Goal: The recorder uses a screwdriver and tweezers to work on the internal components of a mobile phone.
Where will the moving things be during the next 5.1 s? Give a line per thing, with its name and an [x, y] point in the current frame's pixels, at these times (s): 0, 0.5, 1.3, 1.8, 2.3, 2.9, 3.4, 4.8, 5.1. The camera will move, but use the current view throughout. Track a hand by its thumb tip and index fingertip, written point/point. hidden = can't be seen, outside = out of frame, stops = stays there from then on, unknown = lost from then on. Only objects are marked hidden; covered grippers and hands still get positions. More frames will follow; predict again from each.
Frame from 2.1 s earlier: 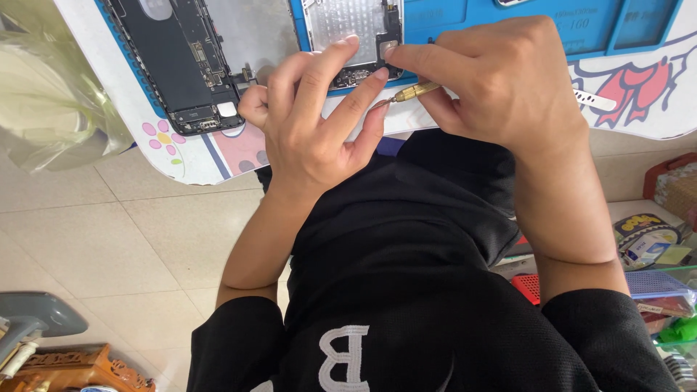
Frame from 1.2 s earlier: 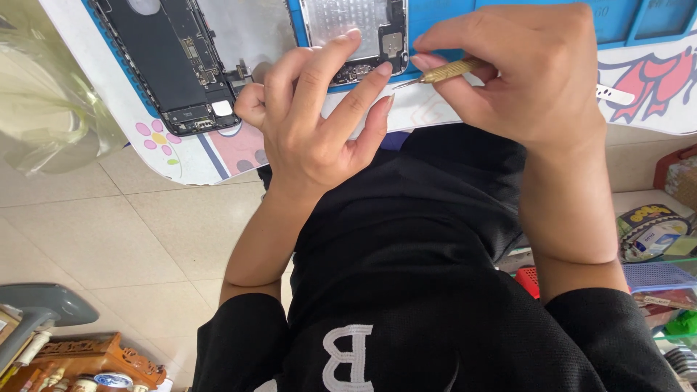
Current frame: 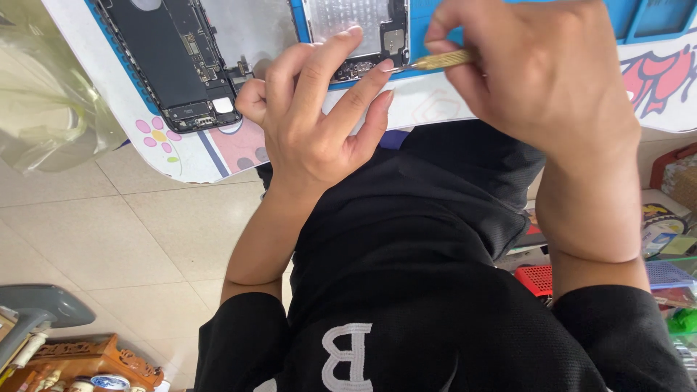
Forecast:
gold precision screwdriver: [451, 59] [547, 56] [632, 55] [625, 40] [611, 41] [609, 42] [634, 55] [599, 65] [603, 65]
left hand: [387, 90]/[385, 66] [386, 89]/[393, 64] [388, 86]/[389, 67] [386, 82]/[389, 64] [387, 81]/[388, 65] [389, 84]/[386, 66] [408, 93]/[406, 75] [492, 92]/[488, 78] [492, 92]/[487, 78]
right hand: [455, 45]/[463, 45] [524, 47]/[547, 34] [613, 57]/[629, 35] [607, 45]/[594, 33] [585, 48]/[580, 34] [585, 49]/[583, 33] [611, 68]/[611, 32] [591, 77]/[575, 53] [594, 79]/[576, 54]

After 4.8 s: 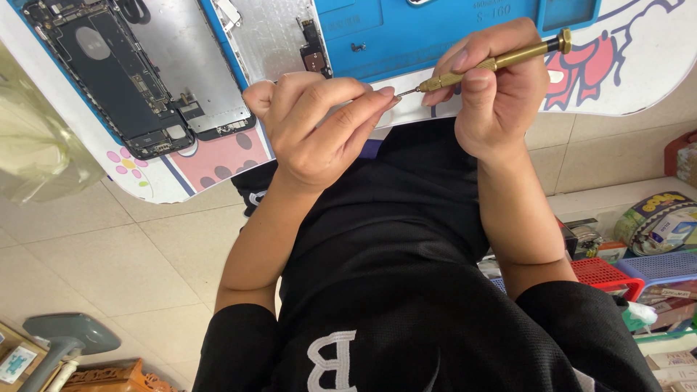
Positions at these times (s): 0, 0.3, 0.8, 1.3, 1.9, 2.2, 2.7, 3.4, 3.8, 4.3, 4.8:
gold precision screwdriver: [490, 65] [490, 65] [487, 68] [486, 68] [490, 67] [487, 69] [479, 63] [396, 65] [387, 72] [382, 76] [375, 110]
left hand: [399, 100]/[387, 89] [399, 100]/[386, 89] [402, 101]/[388, 87] [402, 100]/[391, 87] [395, 106]/[371, 81] [303, 108]/[292, 83] [295, 114]/[296, 83] [301, 109]/[294, 81] stops
right hand: [478, 77]/[473, 56] [478, 79]/[471, 57] [471, 84]/[467, 58] [467, 83]/[467, 60] [479, 80]/[473, 58] [482, 82]/[473, 59] [465, 68]/[463, 54] [369, 78]/[378, 55] [352, 83]/[363, 64] [345, 83]/[358, 69] [317, 110]/[331, 91]

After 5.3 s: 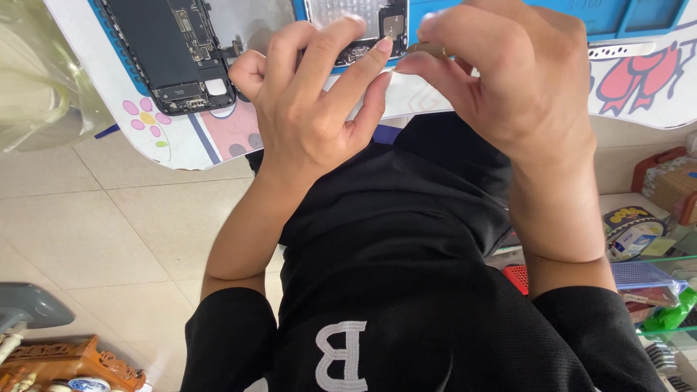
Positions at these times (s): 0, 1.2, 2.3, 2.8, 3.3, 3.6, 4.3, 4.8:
gold precision screwdriver: [431, 50] [406, 66] [407, 66] [415, 74] [424, 83] [456, 48] [464, 62] [465, 61]
left hand: [379, 73]/[387, 41] [370, 71]/[380, 47] [373, 71]/[378, 45] [371, 71]/[379, 44] [371, 72]/[383, 40] [376, 71]/[382, 40] [351, 63]/[378, 27] [355, 65]/[379, 22]
right hand: [428, 72]/[453, 37] [409, 92]/[465, 88] [406, 89]/[468, 92] [420, 78]/[452, 76] [424, 76]/[429, 67] [428, 55]/[429, 44] [416, 69]/[425, 45] [416, 71]/[426, 42]

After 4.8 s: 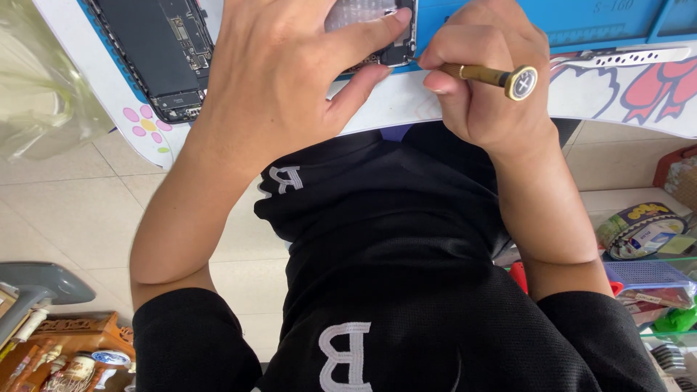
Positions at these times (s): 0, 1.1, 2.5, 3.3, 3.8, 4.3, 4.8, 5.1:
gold precision screwdriver: [481, 74] [413, 55] hidden [428, 86] [562, 82] [455, 117] [441, 102] [457, 94]
left hand: [363, 76]/[389, 33] [374, 63]/[393, 25] [367, 63]/[380, 35] [363, 66]/[373, 39] [369, 74]/[366, 40] [379, 80]/[381, 44] [387, 70]/[382, 44] [383, 74]/[388, 43]
right hand: [429, 84]/[440, 52] [443, 86]/[467, 60] [414, 92]/[475, 106] [417, 87]/[441, 99] [531, 84]/[564, 66] [438, 103]/[472, 98] [424, 97]/[470, 92] [424, 111]/[473, 88]

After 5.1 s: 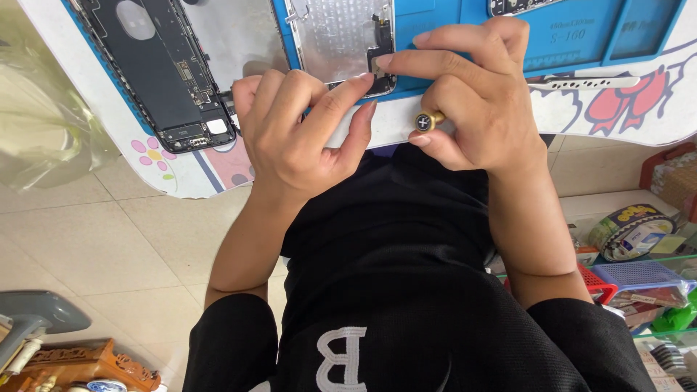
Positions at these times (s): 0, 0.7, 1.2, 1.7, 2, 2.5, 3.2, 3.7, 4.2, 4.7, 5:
gold precision screwdriver: [429, 121] [421, 119] [421, 119] [438, 116] [479, 108] [558, 74] [448, 74] [420, 66] [460, 69] [453, 73] [453, 73]
silver perforated tweezers: [579, 84] [579, 84] [579, 84] [579, 84] [579, 84] [615, 111] [579, 97] stops
left hand: [365, 103]/[367, 79] [367, 102]/[374, 67] [373, 102]/[381, 66] [358, 88]/[345, 57] [341, 87]/[339, 52] [332, 98]/[330, 52] [323, 89]/[323, 51] [332, 85]/[323, 46] [378, 108]/[355, 79] [380, 111]/[358, 98] [379, 112]/[357, 97]
right hand: [401, 136]/[444, 114] [401, 143]/[440, 114] [395, 142]/[443, 112] [417, 123]/[450, 113] [454, 111]/[469, 112] [601, 89]/[532, 65] [444, 76]/[449, 43] [393, 68]/[409, 52] [467, 87]/[449, 54] [448, 87]/[433, 62] [449, 87]/[436, 60]

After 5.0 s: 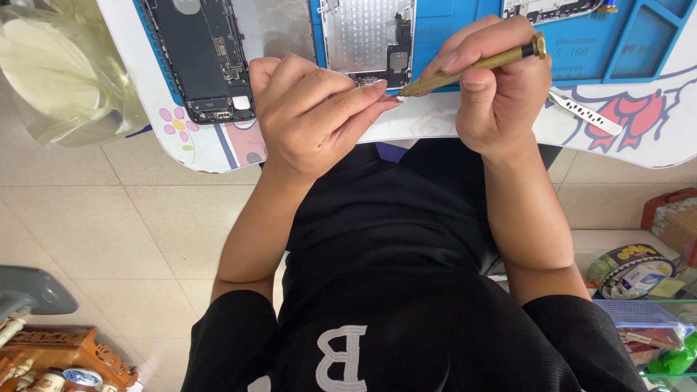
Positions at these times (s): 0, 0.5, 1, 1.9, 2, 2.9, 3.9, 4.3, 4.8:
gold precision screwdriver: [470, 71] [465, 69] [488, 63] [447, 82] [441, 89] hidden hidden hidden [465, 85]
left hand: [399, 104]/[382, 88] [401, 102]/[379, 91] [391, 104]/[375, 76] [369, 115]/[366, 91] [370, 114]/[366, 92] [353, 120]/[359, 97] [329, 117]/[340, 78] [337, 112]/[340, 76] [340, 106]/[343, 76]
right hand: [467, 80]/[455, 61] [459, 77]/[447, 62] [492, 69]/[481, 44] [416, 92]/[437, 66] [410, 97]/[433, 69] [409, 83]/[441, 81] [401, 80]/[432, 66] [416, 94]/[418, 94] [453, 101]/[462, 94]

